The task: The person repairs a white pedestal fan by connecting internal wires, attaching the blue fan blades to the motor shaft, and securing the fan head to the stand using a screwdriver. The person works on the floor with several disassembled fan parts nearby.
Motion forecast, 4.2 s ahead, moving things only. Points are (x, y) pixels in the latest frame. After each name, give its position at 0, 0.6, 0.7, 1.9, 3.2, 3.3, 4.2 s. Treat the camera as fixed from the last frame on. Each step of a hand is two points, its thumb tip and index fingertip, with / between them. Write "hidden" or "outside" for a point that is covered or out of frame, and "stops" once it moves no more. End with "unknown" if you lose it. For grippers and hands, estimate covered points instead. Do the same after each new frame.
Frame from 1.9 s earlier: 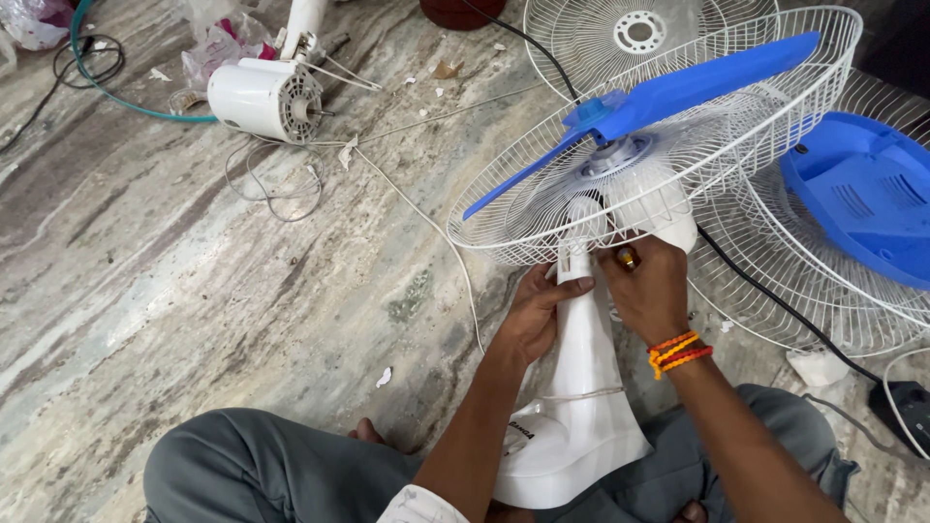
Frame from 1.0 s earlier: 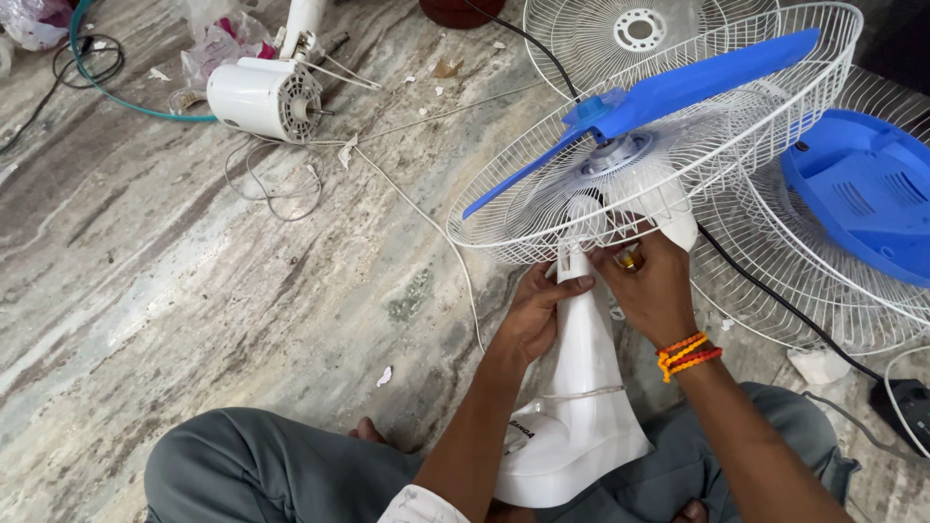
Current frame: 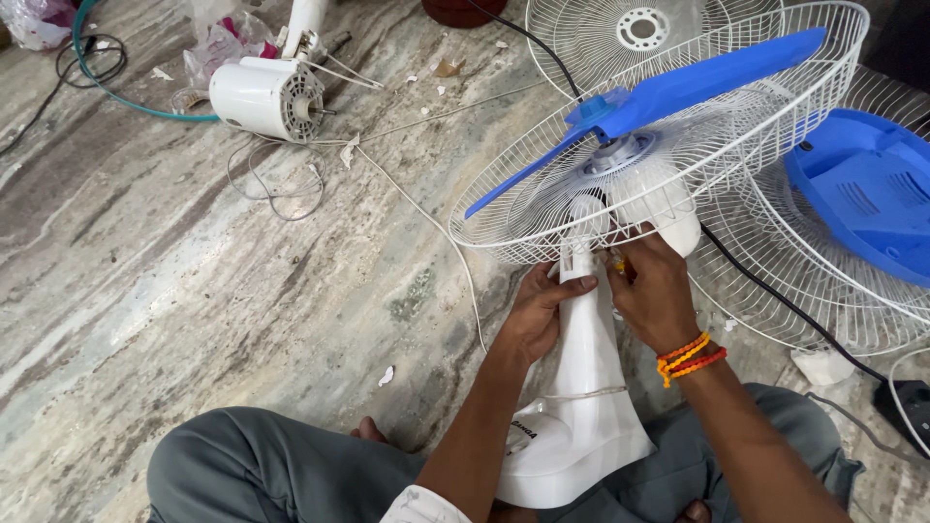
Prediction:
yellow screwdriver: (619, 264) (621, 257) (621, 259) (634, 254) (640, 309) (630, 309) (642, 317)
left hand: (591, 285)/(581, 255) (591, 285)/(580, 253) (591, 286)/(581, 254) (590, 284)/(577, 255) (593, 286)/(579, 253) (592, 287)/(579, 254) (547, 296)/(555, 281)
right hand: (607, 263)/(603, 235) (602, 253)/(608, 247) (602, 255)/(609, 249) (611, 249)/(611, 242) (631, 316)/(626, 304) (626, 319)/(621, 307) (605, 309)/(622, 309)

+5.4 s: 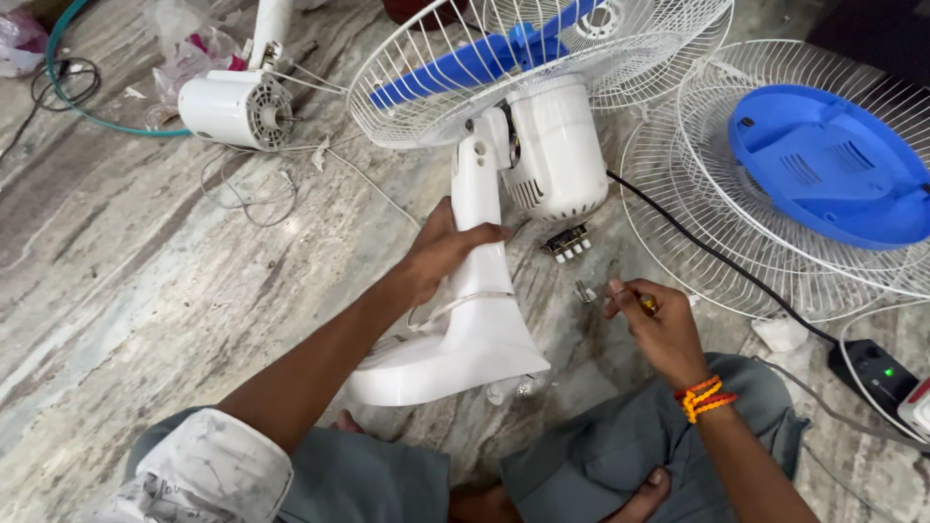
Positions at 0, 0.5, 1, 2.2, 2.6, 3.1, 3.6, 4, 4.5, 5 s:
fan head with blue blades and white wire guard: (538, 80) (496, 79) (485, 99) (508, 133) (515, 126) (509, 147) (516, 145) (512, 145) (502, 144) (509, 133)
white plastic fan stand: (472, 309) (447, 291) (409, 308) (393, 330) (387, 342) (282, 294) (235, 298) (223, 316) (207, 321) (207, 321)
yellow screwdriver: (647, 304) (686, 289) (758, 306) (685, 273) (553, 226) (556, 239) (566, 234) (581, 226) (583, 241) (597, 280)
left hand: (505, 234)/(478, 205) (458, 224)/(450, 209) (432, 253)/(428, 228) (434, 273)/(417, 245) (450, 279)/(419, 245) (406, 310)/(405, 267) (362, 330)/(374, 281) (351, 338)/(359, 285) (374, 263)/(328, 220) (443, 198)/(404, 222)
right hand: (615, 286)/(606, 307) (657, 262)/(641, 272) (764, 238)/(734, 259) (665, 223)/(649, 222) (572, 124)/(538, 157) (574, 105)/(567, 119) (597, 104)/(584, 110) (616, 96)/(602, 119) (616, 92)/(592, 142) (611, 166)/(593, 206)

